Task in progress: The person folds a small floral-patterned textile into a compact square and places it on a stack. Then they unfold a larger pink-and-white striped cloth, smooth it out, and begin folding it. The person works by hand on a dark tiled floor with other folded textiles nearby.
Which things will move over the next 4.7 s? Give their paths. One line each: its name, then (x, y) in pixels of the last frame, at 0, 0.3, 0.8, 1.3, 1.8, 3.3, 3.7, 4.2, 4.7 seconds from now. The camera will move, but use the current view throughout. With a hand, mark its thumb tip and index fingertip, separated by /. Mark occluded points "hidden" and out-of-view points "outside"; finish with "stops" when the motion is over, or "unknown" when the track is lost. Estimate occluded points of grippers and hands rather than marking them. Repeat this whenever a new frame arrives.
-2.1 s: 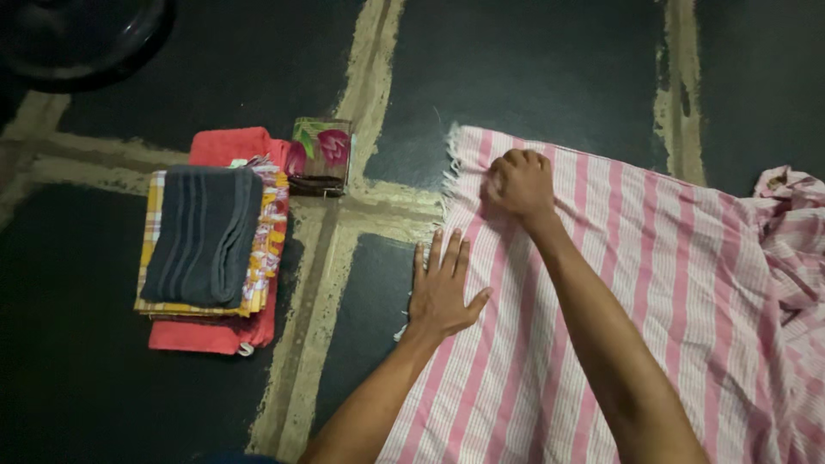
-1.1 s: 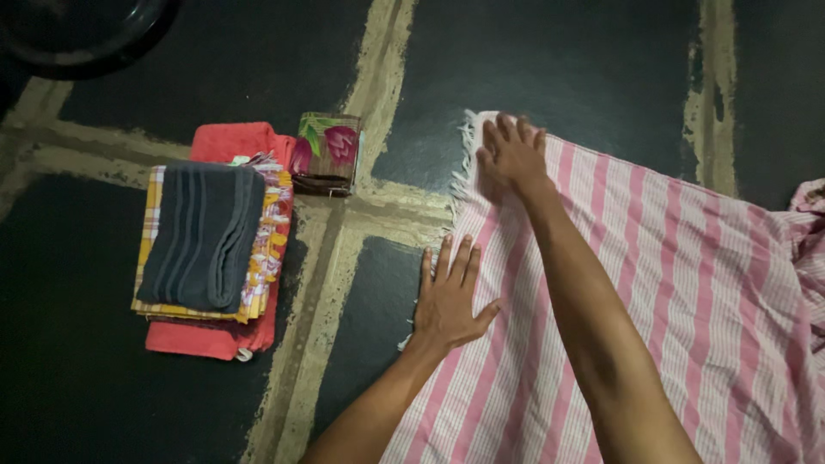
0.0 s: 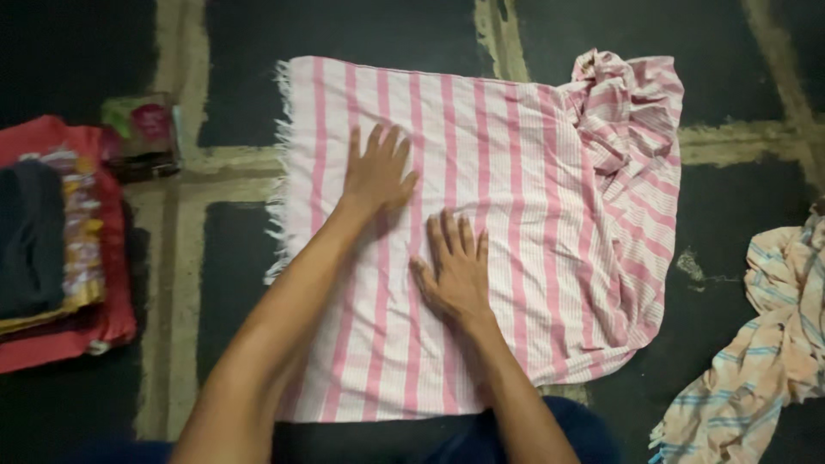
pink-and-white striped cloth: (470, 232) (476, 224) (482, 196) (462, 203) (464, 242) (487, 245) (488, 235) (488, 238) (485, 242)
left hand: (415, 172)/(404, 135) (502, 129)/(495, 91) (508, 103)/(497, 56) (356, 354)/(355, 304) (342, 409)/(337, 350) (394, 353)/(376, 302) (413, 348)/(388, 295) (396, 342)/(370, 290) (444, 326)/(420, 272)
right hand: (415, 262)/(437, 219) (426, 244)/(457, 208) (421, 244)/(460, 209) (464, 270)/(479, 251) (585, 348)/(587, 338) (428, 327)/(437, 286) (431, 325)/(441, 281) stops

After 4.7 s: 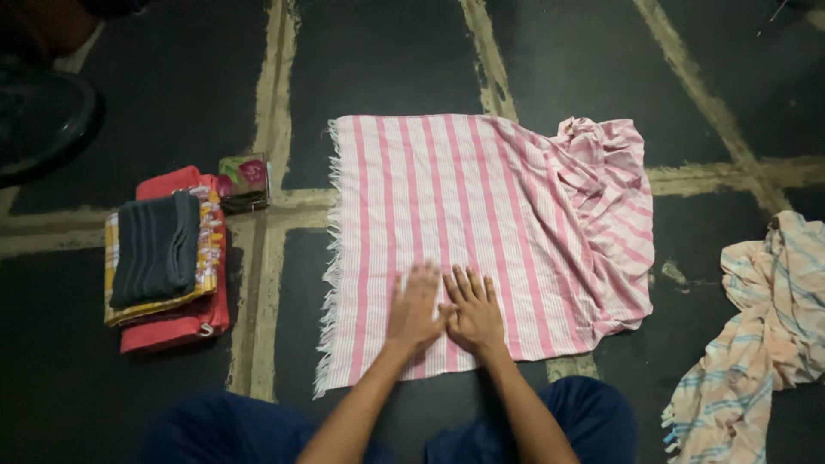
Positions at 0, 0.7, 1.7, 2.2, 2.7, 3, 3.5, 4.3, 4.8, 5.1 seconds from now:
left hand: (453, 305)/(434, 266) (387, 298)/(362, 265) (425, 307)/(407, 265) (437, 300)/(421, 259) (400, 292)/(380, 257) (399, 270)/(375, 234) (472, 292)/(461, 253) (459, 268)/(445, 230) (414, 247)/(398, 217) (388, 230)/(364, 199)
right hand: (444, 306)/(449, 273) (441, 306)/(448, 273) (437, 305)/(444, 272) (436, 305)/(443, 272) (435, 306)/(442, 273) (436, 305)/(443, 272) (456, 287)/(464, 256) (456, 284)/(467, 250) stops

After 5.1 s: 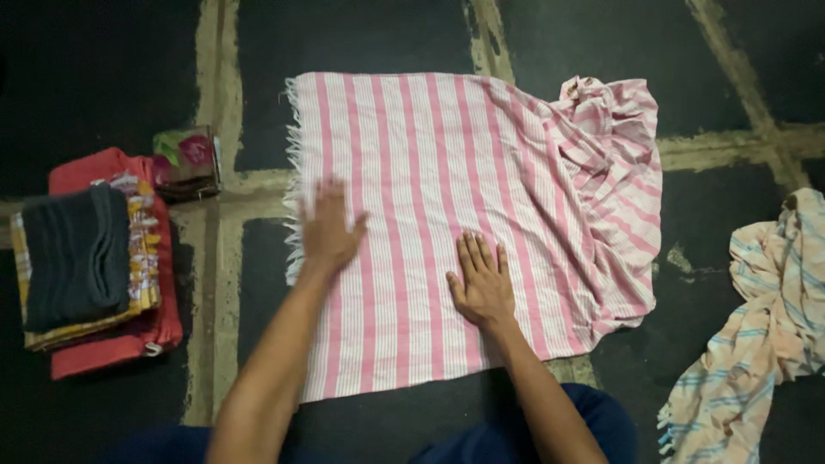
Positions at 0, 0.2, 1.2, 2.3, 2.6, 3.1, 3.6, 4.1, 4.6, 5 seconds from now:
left hand: (371, 212)/(341, 177) (429, 234)/(413, 189) (428, 294)/(408, 248) (373, 304)/(340, 256) (454, 346)/(435, 270) (438, 374)/(430, 284) (351, 381)/(357, 293) (438, 351)/(417, 293) (359, 326)/(338, 267) (434, 332)/(418, 273)
right hand: (450, 273)/(463, 235) (449, 272)/(462, 234) (450, 269)/(464, 231) (442, 313)/(452, 267) (440, 316)/(452, 265) stops

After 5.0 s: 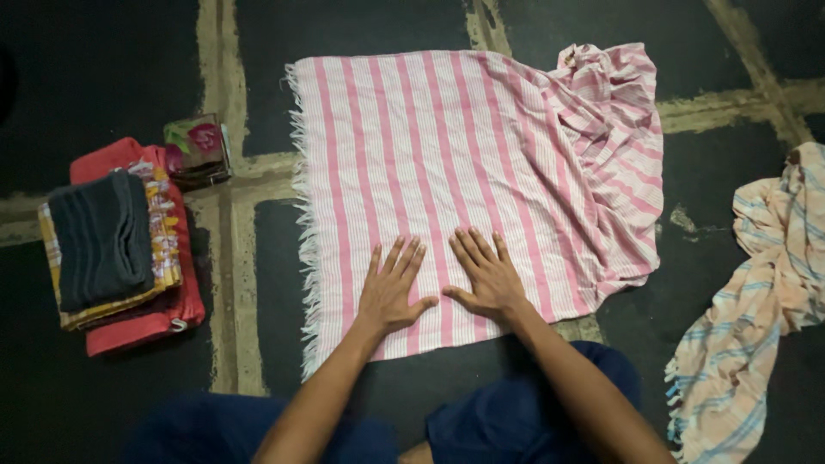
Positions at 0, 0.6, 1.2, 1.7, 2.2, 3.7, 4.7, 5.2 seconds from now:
left hand: (438, 300)/(420, 246) (438, 300)/(417, 244) (437, 299)/(416, 243) (441, 290)/(425, 239) (443, 250)/(426, 208) (393, 293)/(373, 248) (403, 330)/(381, 282) (410, 369)/(377, 303)
right hand: (443, 290)/(453, 237) (473, 265)/(485, 216) (474, 224)/(491, 183) (449, 248)/(465, 202) (449, 249)/(463, 204) (447, 251)/(462, 206) (438, 333)/(464, 273) (442, 343)/(468, 276)

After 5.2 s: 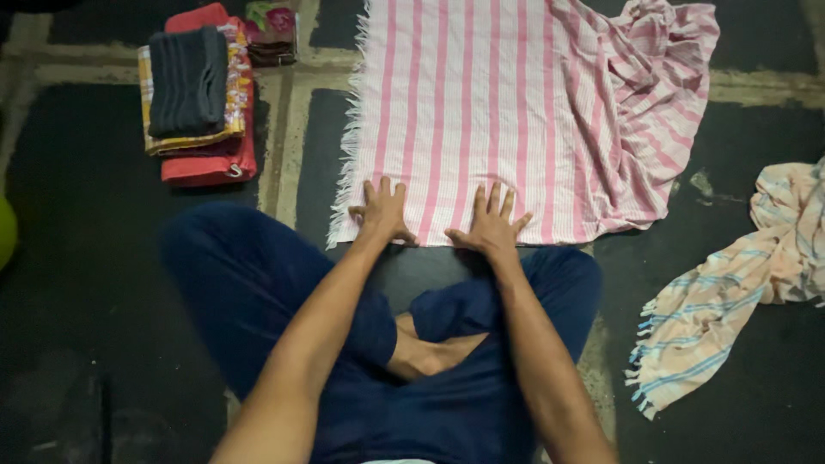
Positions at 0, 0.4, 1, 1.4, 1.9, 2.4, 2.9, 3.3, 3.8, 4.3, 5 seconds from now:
pink-and-white striped cloth: (518, 113) (512, 109) (491, 110) (489, 101) (487, 100) (490, 101) (501, 102) (499, 112) (494, 113) (495, 112) (485, 107)
left hand: (414, 246)/(400, 186) (412, 247)/(397, 181) (423, 206)/(400, 167) (412, 207)/(375, 170) (416, 206)/(376, 171) (418, 206)/(377, 171) (419, 203)/(381, 166) (462, 108)/(456, 79) (411, 51)/(391, 19) (397, 19)/outside (430, 34)/outside
right hand: (447, 234)/(484, 184) (447, 236)/(486, 183) (441, 235)/(468, 183) (394, 183)/(384, 154) (365, 131)/(368, 95) (371, 97)/(386, 62) (440, 107)/(459, 79) (437, 116)/(456, 80) (436, 110)/(454, 81) (435, 110)/(452, 80) (454, 55)/(468, 26)

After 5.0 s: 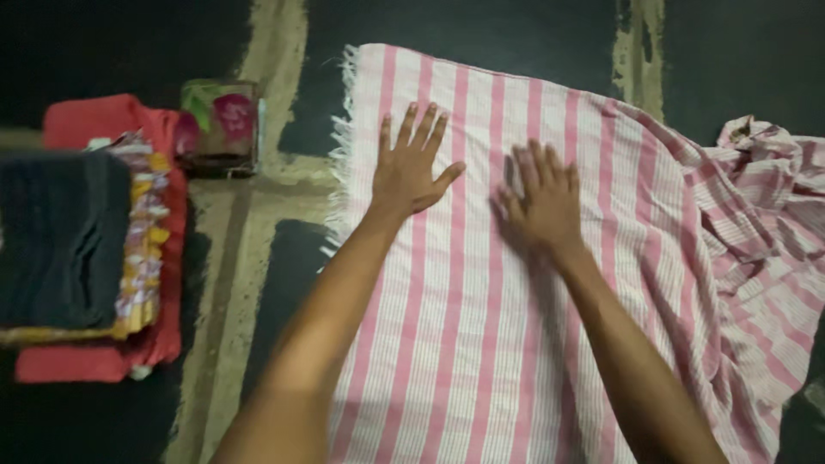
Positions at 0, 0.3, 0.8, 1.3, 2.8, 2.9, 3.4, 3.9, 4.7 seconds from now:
pink-and-white striped cloth: (548, 277) (535, 267) (578, 295) (591, 314) (583, 303) (588, 300) (572, 314) (540, 316) (557, 306)
left hand: (465, 166)/(444, 112) (457, 163)/(437, 108) (490, 202)/(473, 144) (436, 456)/(435, 351) (494, 458)/(501, 355) (486, 449)/(487, 357) (368, 400)/(347, 340) (329, 330)/(309, 300) (356, 228)/(327, 202)
right hand: (501, 195)/(521, 150) (529, 131)/(552, 92) (541, 397)/(570, 341) (538, 462)/(574, 380) (598, 461)/(637, 401) (594, 456)/(637, 398) (472, 460)/(485, 407) outside/(351, 440) (340, 450)/(335, 435)

